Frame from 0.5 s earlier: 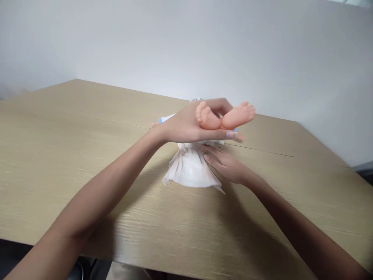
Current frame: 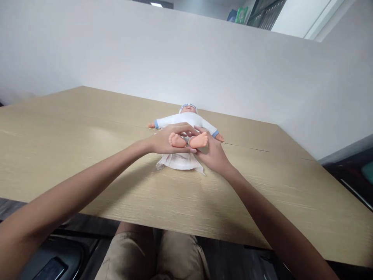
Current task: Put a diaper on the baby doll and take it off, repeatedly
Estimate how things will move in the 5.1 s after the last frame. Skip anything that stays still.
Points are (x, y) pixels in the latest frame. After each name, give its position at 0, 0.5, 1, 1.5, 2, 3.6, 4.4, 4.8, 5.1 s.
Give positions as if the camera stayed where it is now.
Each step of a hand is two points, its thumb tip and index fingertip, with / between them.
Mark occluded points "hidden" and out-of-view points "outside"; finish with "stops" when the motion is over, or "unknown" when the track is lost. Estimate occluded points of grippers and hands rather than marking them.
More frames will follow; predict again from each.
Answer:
baby doll in white outfit: (187, 127) (186, 129) (185, 144) stops
white disposable diaper: (181, 159) (181, 159) (181, 159) (180, 155) (183, 146) (186, 147) stops
left hand: (195, 151)/(197, 139) (159, 161)/(171, 159) (154, 162)/(172, 162) (172, 168)/(171, 160) (176, 150)/(173, 148) (176, 128)/(173, 128) (207, 151)/(205, 142) stops
right hand: (192, 148)/(193, 126) (207, 166)/(193, 162) (197, 167)/(190, 159) (195, 159)/(191, 160) (198, 145)/(200, 153) (205, 143)/(208, 141) (210, 153)/(210, 152) (209, 152)/(211, 153) (207, 154)/(212, 154)

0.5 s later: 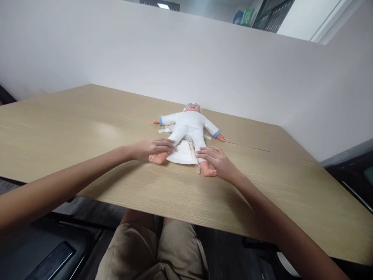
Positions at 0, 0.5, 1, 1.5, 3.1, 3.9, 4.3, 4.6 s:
baby doll in white outfit: (189, 127) (188, 141) stops
white disposable diaper: (184, 150) (184, 150) (183, 149) (187, 141) (189, 143) stops
left hand: (163, 155)/(174, 154) (159, 156)/(175, 157) (175, 163)/(175, 155) (179, 146)/(177, 143) (180, 125)/(177, 125) (209, 148)/(208, 140) stops
right hand: (209, 162)/(196, 158) (199, 162)/(193, 155) (197, 155)/(193, 156) (201, 142)/(202, 150) (208, 141)/(211, 139) (212, 150)/(212, 150) (211, 149)/(213, 150) (209, 151)/(213, 152)

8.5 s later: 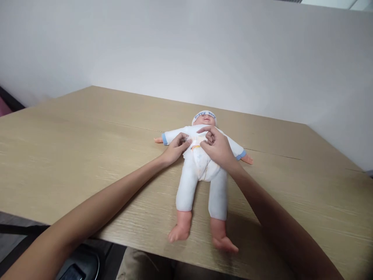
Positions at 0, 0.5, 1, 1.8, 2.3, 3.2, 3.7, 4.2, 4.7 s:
left hand: (195, 140)/(189, 141) (198, 190)/(197, 191) (202, 174)/(190, 173) (196, 172)/(190, 168) (196, 167)/(185, 160) (199, 169)/(192, 168) (198, 162)/(194, 167) (196, 157)/(189, 166) (194, 156)/(186, 165)
right hand: (205, 144)/(199, 135) (208, 195)/(206, 199) (207, 177)/(209, 179) (208, 179)/(211, 172) (214, 171)/(221, 168) (214, 173)/(216, 175) (211, 174)/(213, 176) (212, 172)/(215, 176) (214, 171)/(215, 170)

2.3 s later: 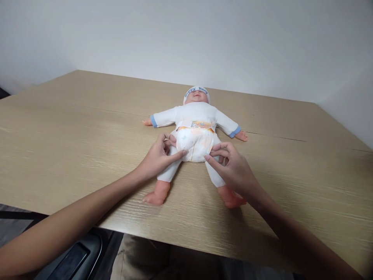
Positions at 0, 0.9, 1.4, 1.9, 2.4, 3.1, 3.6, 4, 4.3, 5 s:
left hand: (186, 151)/(175, 143) (188, 153)/(182, 152) (186, 145)/(184, 151) (185, 139)/(179, 150) (182, 139)/(175, 149) (168, 150)/(174, 145) (174, 123)/(171, 110) (174, 122)/(170, 112) (174, 123)/(168, 115) outside
right hand: (205, 154)/(214, 151) (206, 157)/(208, 158) (203, 158)/(205, 160) (203, 156)/(207, 160) (205, 154)/(207, 154) (218, 157)/(216, 154) (219, 128)/(223, 113) (218, 127)/(223, 114) (220, 127)/(223, 120) outside/(261, 241)

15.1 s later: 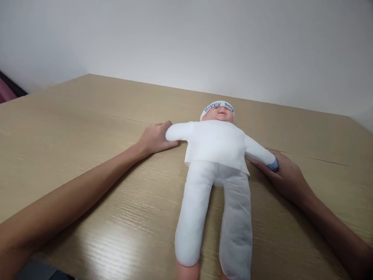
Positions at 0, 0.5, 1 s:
baby doll in white outfit: (217, 159) (220, 135) (218, 132)
left hand: (179, 141)/(170, 131) (184, 123)/(177, 114) (180, 126)/(173, 119)
right hand: (253, 158)/(259, 156) (253, 137)/(262, 140) (253, 140)/(259, 140)

